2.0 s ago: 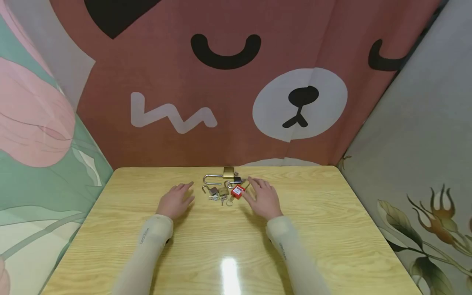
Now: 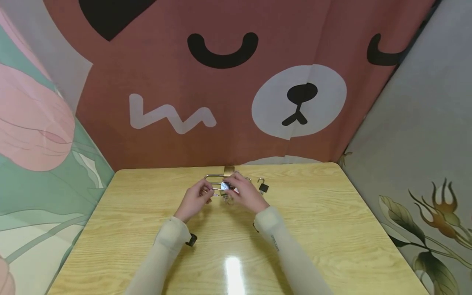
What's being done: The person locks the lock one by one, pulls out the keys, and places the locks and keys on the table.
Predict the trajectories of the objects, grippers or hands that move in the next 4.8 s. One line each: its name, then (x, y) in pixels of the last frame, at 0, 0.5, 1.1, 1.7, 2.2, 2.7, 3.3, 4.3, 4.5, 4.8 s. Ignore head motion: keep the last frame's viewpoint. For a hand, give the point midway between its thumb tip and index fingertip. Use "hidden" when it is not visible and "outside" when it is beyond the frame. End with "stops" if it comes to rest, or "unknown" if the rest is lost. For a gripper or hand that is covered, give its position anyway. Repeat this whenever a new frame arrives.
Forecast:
left hand: (216, 191) (218, 192) (221, 193) (220, 190) (223, 191) (224, 191) (229, 189) (228, 182) (227, 182) (225, 179)

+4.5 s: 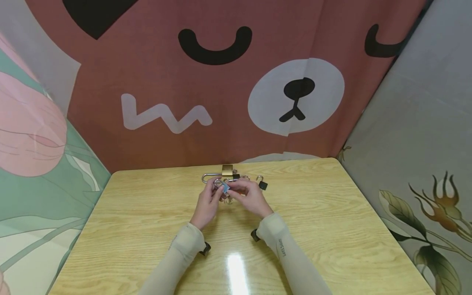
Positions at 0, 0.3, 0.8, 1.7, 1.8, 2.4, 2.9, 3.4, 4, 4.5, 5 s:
small silver padlock: (224, 188) (223, 187) (223, 188) (223, 188) (223, 188) (221, 187) (218, 186) (217, 187) (218, 189) (223, 195) (226, 204)
bunch of small silver keys: hidden hidden (227, 195) (226, 196) (226, 195) (226, 196) (228, 199) (231, 215) (228, 225) stops
left hand: (225, 181) (222, 178) (223, 179) (224, 181) (224, 181) (222, 179) (219, 179) (219, 180) (220, 182) (223, 186) (227, 196)
right hand: (228, 189) (231, 184) (227, 193) (227, 197) (227, 197) (227, 198) (231, 205) (229, 220) (227, 220) (227, 197) (228, 202)

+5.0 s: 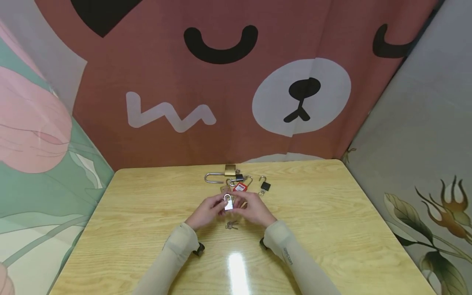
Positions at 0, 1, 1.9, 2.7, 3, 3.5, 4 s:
small silver padlock: (229, 204) (230, 211) stops
left hand: (229, 197) (233, 209) (232, 213) (227, 190) (229, 190) stops
right hand: (231, 202) (231, 212) (232, 214) (232, 210) (233, 209) (234, 208) (235, 193)

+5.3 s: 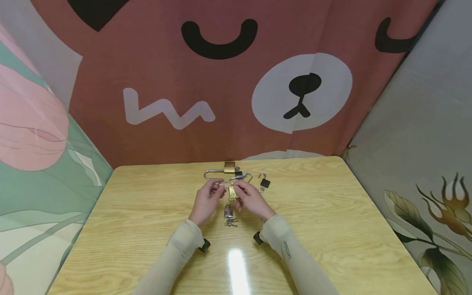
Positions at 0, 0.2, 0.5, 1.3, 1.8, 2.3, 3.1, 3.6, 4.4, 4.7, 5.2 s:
left hand: (226, 184) (226, 183) (226, 186) (227, 191) (228, 192) (231, 194) (228, 194) (231, 194) (225, 192) (226, 192) (231, 192)

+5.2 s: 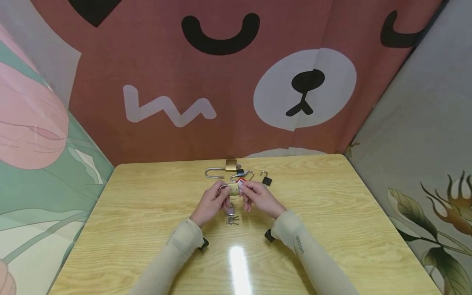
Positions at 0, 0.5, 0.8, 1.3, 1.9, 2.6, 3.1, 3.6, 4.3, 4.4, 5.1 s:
small brass padlock: (233, 189) (231, 193) (219, 188) (223, 190) (226, 191) (228, 194) (235, 195) (238, 191) (250, 194) (250, 195) (253, 203)
bunch of small silver keys: (241, 188) (239, 195) (258, 187) (259, 195) (260, 215) (255, 218) stops
left hand: (233, 191) (235, 193) (225, 189) (229, 191) (231, 193) (234, 195) (240, 199) (238, 194) (246, 194) (247, 195) (252, 206)
right hand: (241, 193) (242, 195) (261, 188) (261, 198) (257, 214) (253, 201) (237, 193) (240, 188) (250, 190) (251, 191) (254, 202)

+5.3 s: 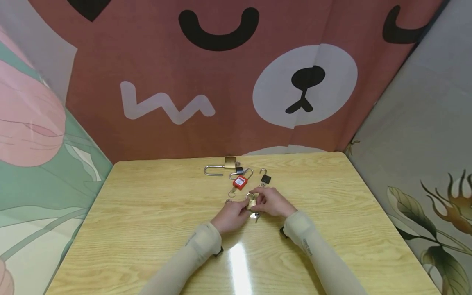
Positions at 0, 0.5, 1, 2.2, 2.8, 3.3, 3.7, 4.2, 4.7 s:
left hand: (252, 206) (254, 214) (253, 209) (237, 208) (230, 189) (233, 183) (234, 183) (235, 183) (227, 177)
right hand: (252, 202) (253, 204) (254, 198) (242, 182) (242, 174) (237, 183) (240, 179) (237, 184) (239, 184)

